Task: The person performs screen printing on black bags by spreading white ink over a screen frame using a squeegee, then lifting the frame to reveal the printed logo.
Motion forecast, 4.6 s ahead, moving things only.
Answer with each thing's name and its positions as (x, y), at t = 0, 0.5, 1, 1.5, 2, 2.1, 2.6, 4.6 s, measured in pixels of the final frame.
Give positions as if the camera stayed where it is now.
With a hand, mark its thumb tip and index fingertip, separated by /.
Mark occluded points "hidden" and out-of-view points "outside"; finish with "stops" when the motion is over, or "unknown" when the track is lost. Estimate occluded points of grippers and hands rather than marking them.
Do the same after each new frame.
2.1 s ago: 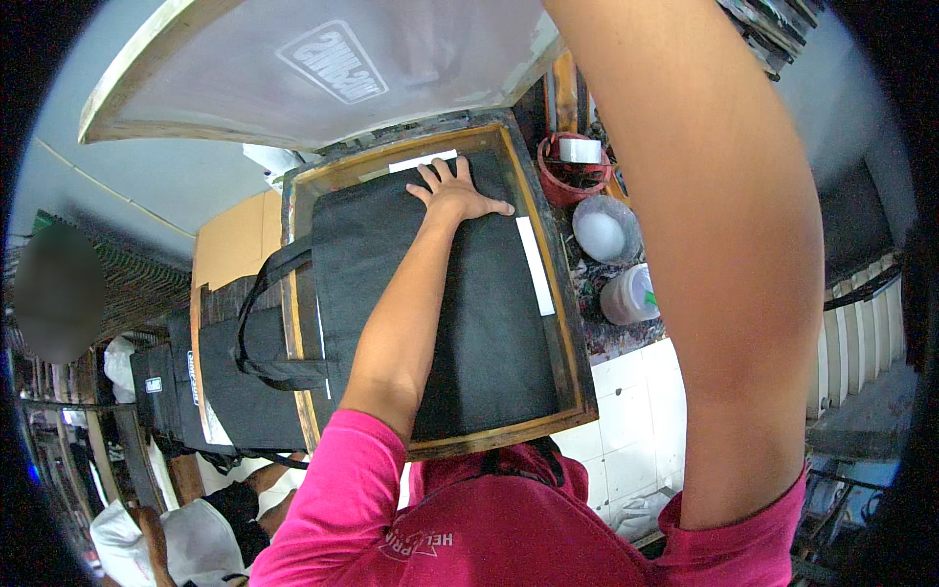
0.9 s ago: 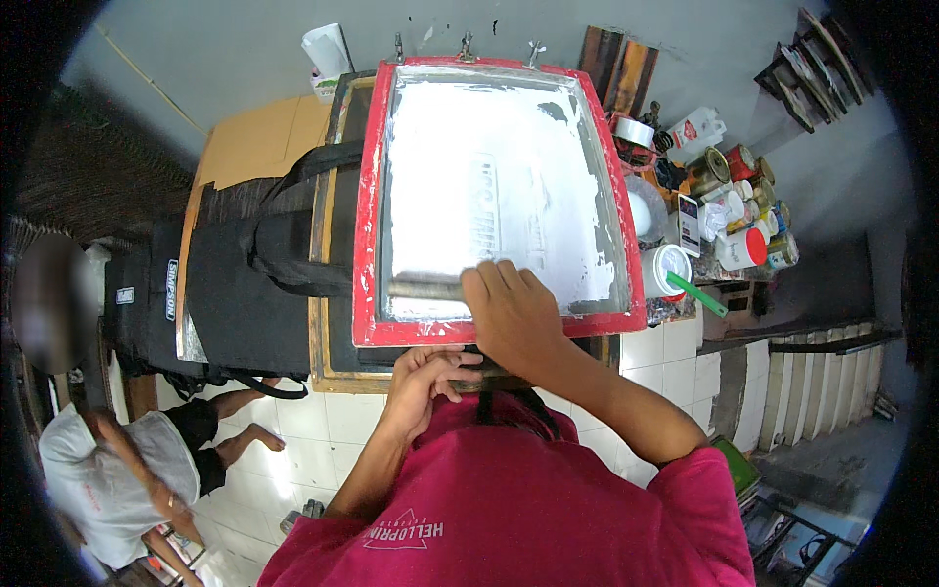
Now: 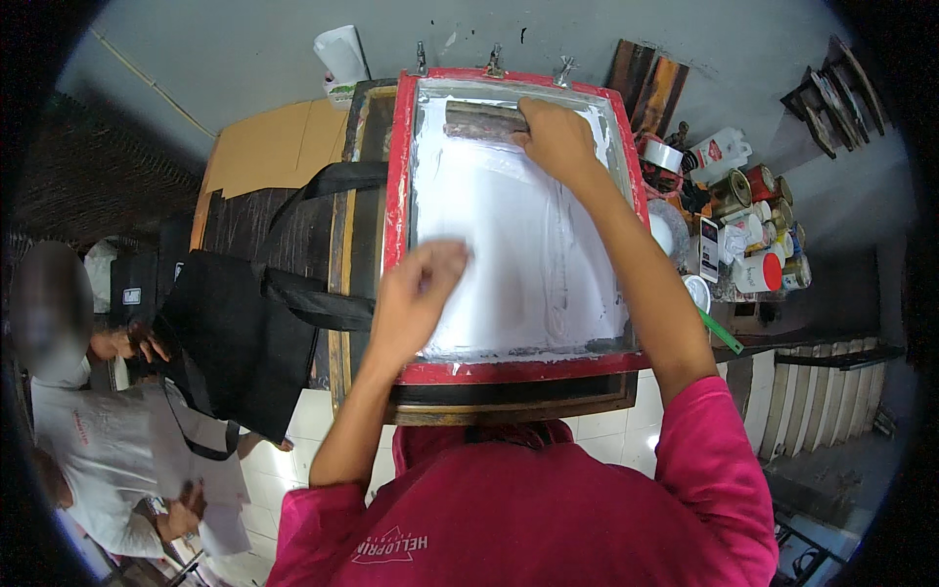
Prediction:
wooden squeegee: (496, 123) (485, 130) (489, 201) (488, 333) (493, 145) (484, 136) (488, 234) hidden
black tote bag: (361, 308) (361, 308) (361, 308) (361, 308) (361, 308) (361, 308) (361, 308) (361, 276)
left hand: (461, 266)/(464, 247) (462, 139)/(460, 118) (466, 213)/(461, 193) (454, 351)/(460, 324) (466, 162)/(464, 143) (463, 151)/(459, 132) (462, 248)/(459, 227) (255, 320)/(248, 318)
right hand: (517, 134)/(530, 115) (524, 142)/(524, 129) (530, 210)/(531, 200) (527, 335)/(529, 324) (526, 163)/(532, 149) (519, 152)/(528, 137) (527, 238)/(528, 230) unknown

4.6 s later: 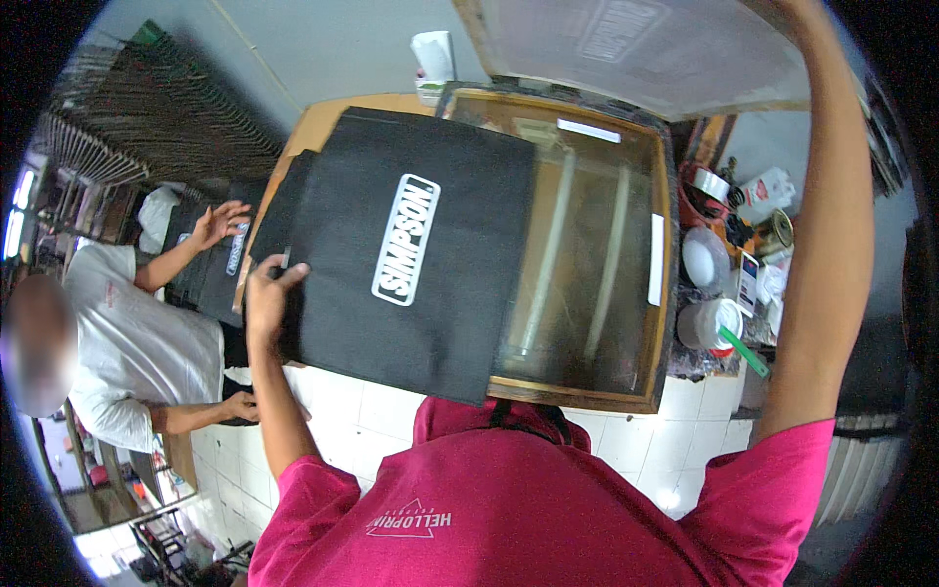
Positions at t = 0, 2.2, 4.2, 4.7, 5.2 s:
red screen printing frame: hidden hidden hidden (543, 107) (568, 225)
wooden squeegee: hidden hidden hidden (587, 45) (555, 302)
black tote bag: hidden (525, 275) (535, 256) (520, 365) (520, 365)
left hand: (301, 267)/(295, 266) (628, 217)/(606, 156) (624, 301)/(629, 220) (585, 241)/(582, 194) (489, 365)/(512, 364)

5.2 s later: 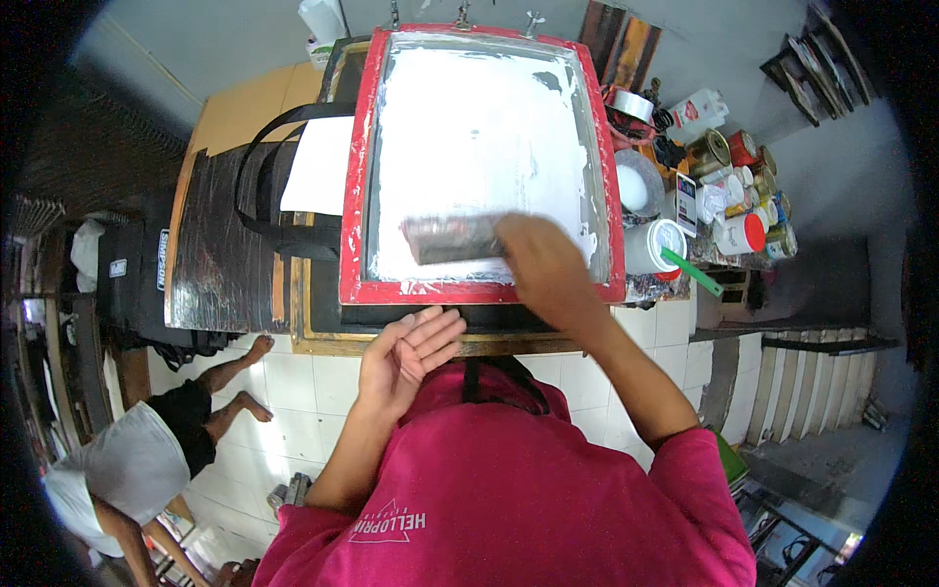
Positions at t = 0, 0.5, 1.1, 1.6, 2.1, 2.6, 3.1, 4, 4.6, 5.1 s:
wooden squeegee: (467, 238) (515, 251) (476, 157) (459, 55) (573, 121) (476, 61) (444, 96) (471, 71) (453, 93) (444, 164)
left hand: (411, 320)/(436, 315) (345, 236)/(331, 217) (345, 236)/(335, 218) (350, 235)/(338, 218) (353, 241)/(343, 218) (356, 243)/(347, 218) (332, 245)/(322, 224) (383, 112)/(372, 84) (427, 98)/(423, 82) (420, 175)/(413, 151)
right hand: (500, 247)/(501, 221) (551, 259)/(541, 232) (522, 154)/(507, 144) (483, 57)/(485, 36) (573, 122)/(593, 124) (484, 64)/(499, 52) (473, 96)/(469, 80) (497, 83)/(497, 64) (486, 107)/(495, 95) (484, 175)/(489, 161)

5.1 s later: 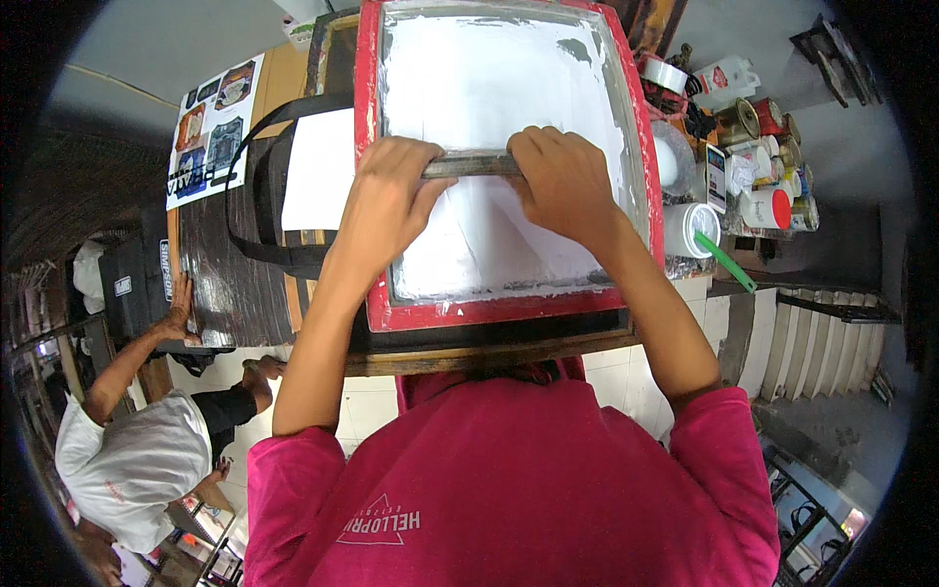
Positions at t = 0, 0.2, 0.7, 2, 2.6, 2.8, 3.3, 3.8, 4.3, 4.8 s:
wooden squeegee: (472, 166) (474, 214) (483, 289) (510, 229) (528, 150) (518, 131) (674, 188) (700, 197) stops
green-handled spatula: (722, 258) (722, 258) (722, 258) (722, 258) (722, 258) (722, 258) (734, 247) (796, 240) (791, 225) (788, 225)
left hand: (446, 182)/(434, 153) (445, 235)/(438, 203) (450, 316)/(448, 286) (443, 321)/(351, 264) (499, 159)/(498, 127) (497, 159)/(493, 125) (670, 225)/(660, 189) (691, 224)/(691, 188) (695, 228)/(697, 195) (695, 229)/(697, 194)
right hand: (518, 174)/(525, 159) (521, 222)/(526, 206) (531, 298)/(531, 279) (520, 212)/(524, 209) (625, 18)/(619, 26) (735, 214)/(747, 207) (755, 264)/(758, 260) (806, 275)/(807, 271) (800, 257)/(797, 256) (799, 250)/(803, 244)

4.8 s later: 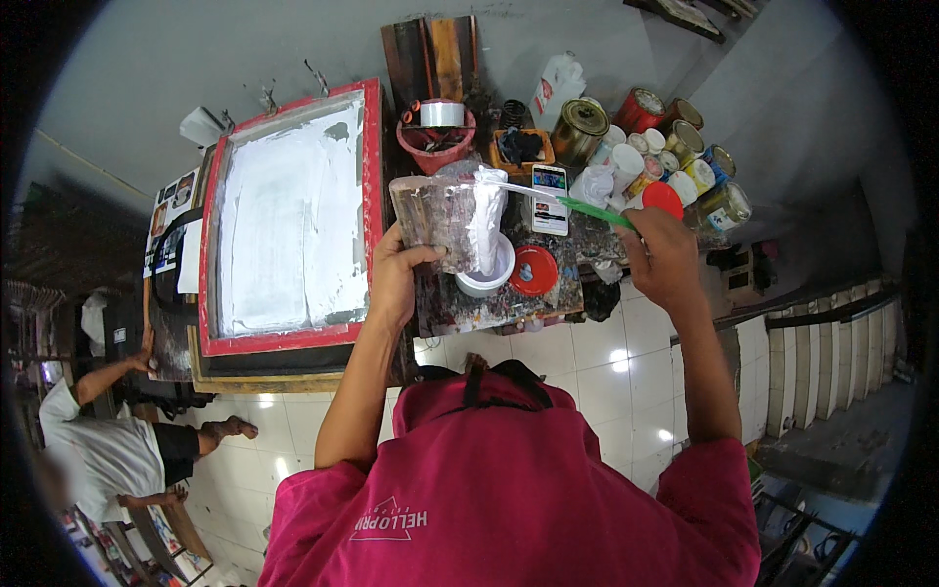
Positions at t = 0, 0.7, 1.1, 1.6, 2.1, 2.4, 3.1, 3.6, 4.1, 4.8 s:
wooden squeegee: (446, 223) hidden hidden (438, 210) (443, 284) (459, 287) (456, 289) (454, 274) (454, 268) (382, 245)
green-handled spatula: (569, 203) (551, 212) (541, 232) (534, 256) (550, 252) (546, 247) (532, 256) (553, 278) (568, 284) (526, 256)
right hand: (622, 231)/(628, 219) (592, 237)/(595, 226) (584, 247)/(585, 235) (580, 267)/(580, 255) (589, 275)/(596, 275) (587, 263)/(596, 266) (571, 260)/(584, 276) (594, 278)/(606, 295) (609, 283)/(614, 301) (574, 275)/(580, 259)

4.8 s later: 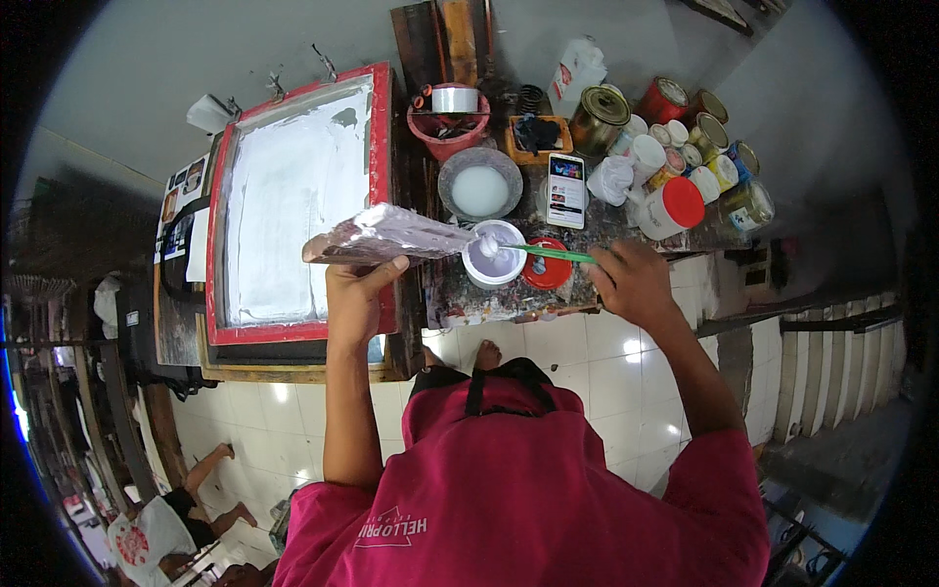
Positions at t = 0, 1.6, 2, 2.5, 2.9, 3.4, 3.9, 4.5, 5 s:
wooden squeegee: (389, 238) (267, 122) (268, 117) (240, 215) (230, 297) (270, 288) (304, 160) (320, 137) (313, 290)
green-handled spatula: (540, 251) (403, 255) stops
left hand: (403, 260)/(393, 236) (204, 320)/(197, 307) (199, 324)/(201, 311) (196, 325)/(195, 310) (197, 325)/(197, 312) (197, 324)/(195, 313) (197, 326)/(195, 313) (198, 326)/(197, 311) (202, 320)/(203, 301)
right hand: (589, 273)/(597, 257) (280, 122)/(280, 101) (271, 117)/(276, 96) (250, 205)/(241, 192) (238, 282)/(230, 272) (277, 269)/(266, 258) (319, 148)/(304, 138) (325, 139)/(333, 115) (319, 295)/(326, 273)

